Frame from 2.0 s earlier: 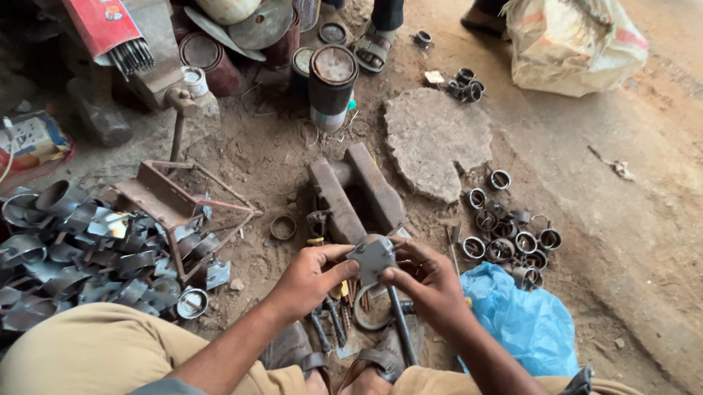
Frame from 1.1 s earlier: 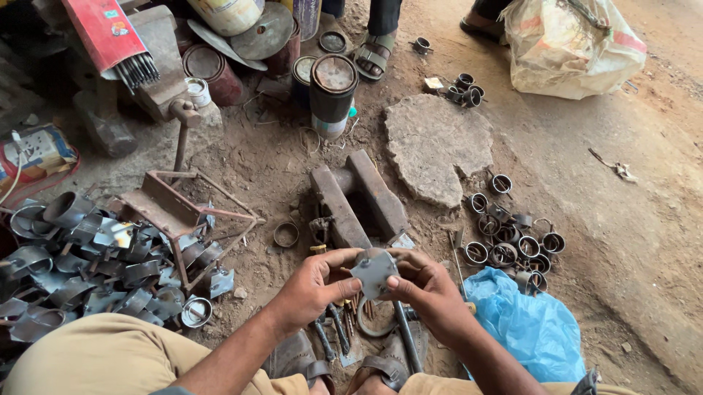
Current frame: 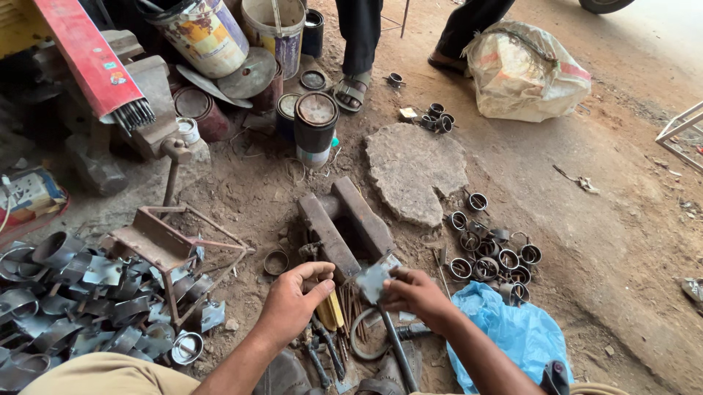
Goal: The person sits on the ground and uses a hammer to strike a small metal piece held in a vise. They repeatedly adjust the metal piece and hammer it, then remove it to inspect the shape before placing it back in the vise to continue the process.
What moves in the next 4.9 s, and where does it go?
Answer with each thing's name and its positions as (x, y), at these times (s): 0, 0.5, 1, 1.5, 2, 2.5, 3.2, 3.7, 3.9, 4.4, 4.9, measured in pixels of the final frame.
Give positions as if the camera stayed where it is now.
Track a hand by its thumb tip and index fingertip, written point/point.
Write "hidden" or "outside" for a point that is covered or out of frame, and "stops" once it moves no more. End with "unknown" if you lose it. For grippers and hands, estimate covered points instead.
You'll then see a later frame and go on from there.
metal ring with square plate and pins: (377, 280) (372, 276) (371, 278) (369, 283) (369, 285) (365, 279) stops
left hand: (332, 283)/(333, 270) (343, 294)/(341, 286) (338, 285)/(338, 282) (338, 286)/(338, 282) (338, 288)/(337, 284) (334, 282)/(332, 279) (333, 277)/(331, 283) (333, 282)/(331, 280) (334, 283)/(332, 278) (332, 285)/(331, 279) (335, 278)/(330, 288)
right hand: (387, 282)/(380, 282) (390, 280)/(377, 273) (399, 267)/(377, 280) (384, 284)/(372, 276) (382, 283)/(372, 279) (391, 273)/(381, 275) (396, 270)/(394, 292) (392, 274)/(386, 286) (389, 275)/(383, 283) (385, 279)/(381, 284) (390, 270)/(385, 289)

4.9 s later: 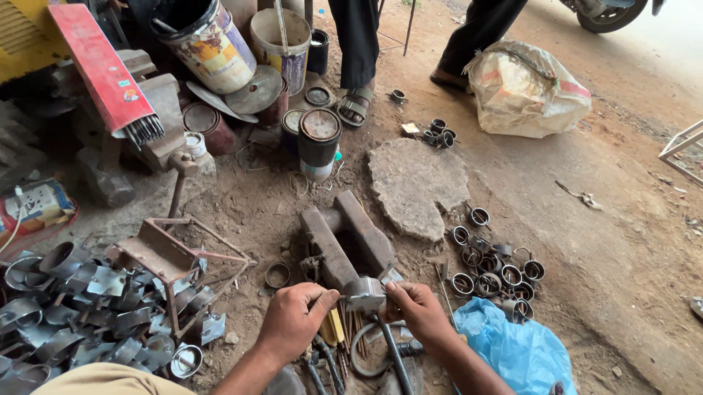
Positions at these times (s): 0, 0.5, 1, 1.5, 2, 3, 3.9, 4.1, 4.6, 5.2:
left hand: (335, 293)/(331, 302) (336, 300)/(333, 296) (334, 301)/(330, 298) (336, 293)/(325, 311) (337, 299)/(331, 302) (337, 296)/(330, 298) (342, 301)/(338, 298) (351, 316)/(348, 299) (343, 308)/(341, 296) (328, 322)/(344, 281)
right hand: (391, 285)/(385, 304) (389, 286)/(382, 297) (385, 295)/(379, 299) (385, 292)/(379, 305) (382, 297)/(376, 299) (383, 297)/(373, 296) (374, 306)/(365, 305) (372, 307)/(364, 303) (386, 286)/(371, 294) (381, 298)/(372, 290)

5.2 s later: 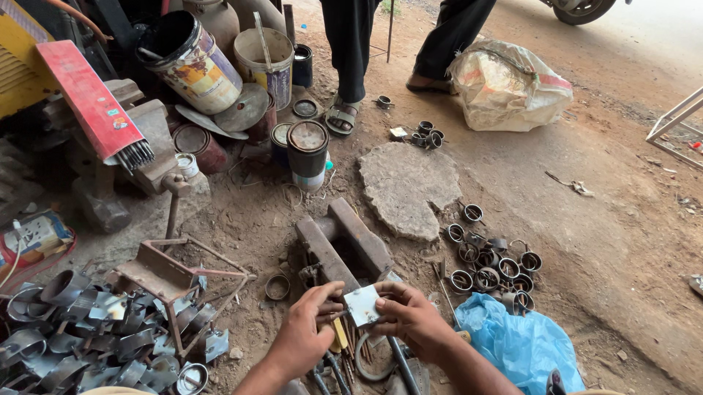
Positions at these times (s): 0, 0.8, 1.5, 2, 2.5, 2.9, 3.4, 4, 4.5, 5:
metal ring with square plate and pins: (362, 305) (353, 309) (358, 316) (355, 321) (347, 323) (335, 331) (346, 341) (386, 302) stops
left hand: (328, 327)/(342, 286) (341, 315)/(341, 297) (350, 327)/(351, 318) (290, 289)/(230, 268) (333, 336)/(332, 307) (334, 344)/(339, 329) (348, 344)/(356, 332) (361, 312)/(364, 305) (361, 309)/(361, 315) (368, 305)/(361, 315)
right hand: (380, 300)/(371, 292) (375, 308)/(368, 288) (372, 320)/(366, 301) (366, 319)/(361, 301) (362, 326)/(357, 304) (365, 306)/(351, 300) (370, 324)/(364, 321) (410, 295)/(404, 294) (409, 296)/(406, 308) (409, 284)/(411, 298)

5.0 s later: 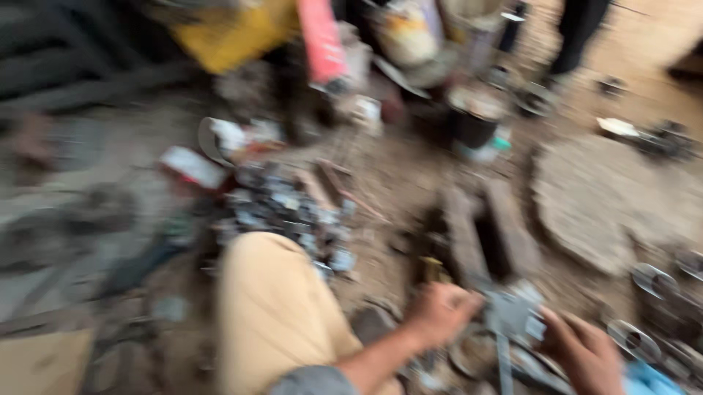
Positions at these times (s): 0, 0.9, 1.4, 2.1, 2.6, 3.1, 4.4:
metal ring with square plate and pins: (509, 313) (491, 312) (486, 318) (481, 321) (485, 330) (512, 330) (478, 312)
left hand: (482, 299)/(471, 306) (467, 307)/(464, 307) (466, 310)/(465, 308) (459, 299)/(465, 305) (463, 306)/(469, 309) (461, 305)/(453, 273) (430, 304)/(433, 291)
right hand: (546, 307)/(541, 323) (530, 319)/(520, 326) (527, 320)/(519, 323) (649, 325)/(671, 308) (497, 329)/(489, 313) (512, 327)/(512, 313) (477, 310)/(466, 297)

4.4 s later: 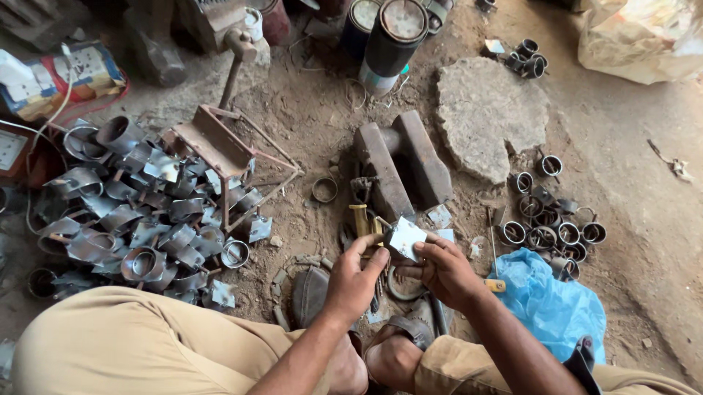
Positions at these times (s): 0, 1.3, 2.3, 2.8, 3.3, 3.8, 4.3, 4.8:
metal ring with square plate and pins: (404, 239) (490, 83) stops
metal ring with square plate and pins: hidden (124, 268) (394, 202) (395, 199) (397, 199) (394, 196) (400, 197) (399, 195)
ball-peen hammer with metal handle: hidden hidden (475, 231) (434, 218) (431, 214) (429, 227) (450, 217) (434, 224)
left hand: (380, 253)/(376, 238) (147, 268)/(137, 261) (401, 189)/(401, 184) (393, 191)/(385, 183) (396, 193)/(381, 189) (397, 188)/(384, 185) stops
right hand: (418, 245)/(404, 234) (420, 276)/(421, 257) (459, 226)/(465, 227) (432, 221)/(433, 236) (433, 219)/(436, 236) (429, 231)/(438, 246) (445, 223)/(448, 242) (433, 228)/(442, 247)

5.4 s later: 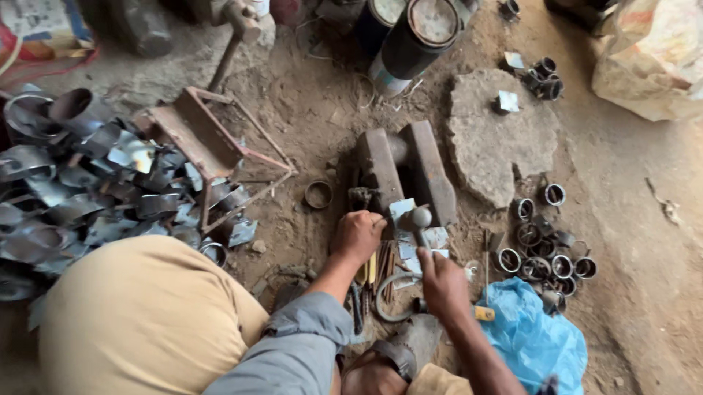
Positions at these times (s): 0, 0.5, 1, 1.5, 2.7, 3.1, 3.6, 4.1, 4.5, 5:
metal ring with square plate and pins: (402, 213) (402, 214) (402, 219) (402, 220) (402, 221) (402, 221) (404, 223) (402, 225) (399, 225) (400, 232)
ball-peen hammer with metal handle: (424, 246) (423, 246) (426, 232) (425, 228) (423, 221) (426, 225) (442, 229) (427, 226) (431, 238) (432, 249)
left hand: (394, 211)/(390, 213) (394, 212)/(392, 214) (397, 212)/(393, 217) (396, 215)/(392, 215) (399, 214)/(393, 217) (400, 213)/(392, 217) (399, 215)/(392, 220) (395, 221)/(390, 224) (389, 223)/(385, 225) (395, 226)/(389, 230)
right hand: (422, 251)/(428, 267) (419, 246)/(426, 258) (419, 235)/(426, 250) (419, 228)/(428, 246) (416, 224)/(427, 243) (421, 218)/(431, 235) (432, 226)/(436, 249) (421, 223)/(428, 250) (423, 232)/(429, 254) (425, 247)/(430, 264)

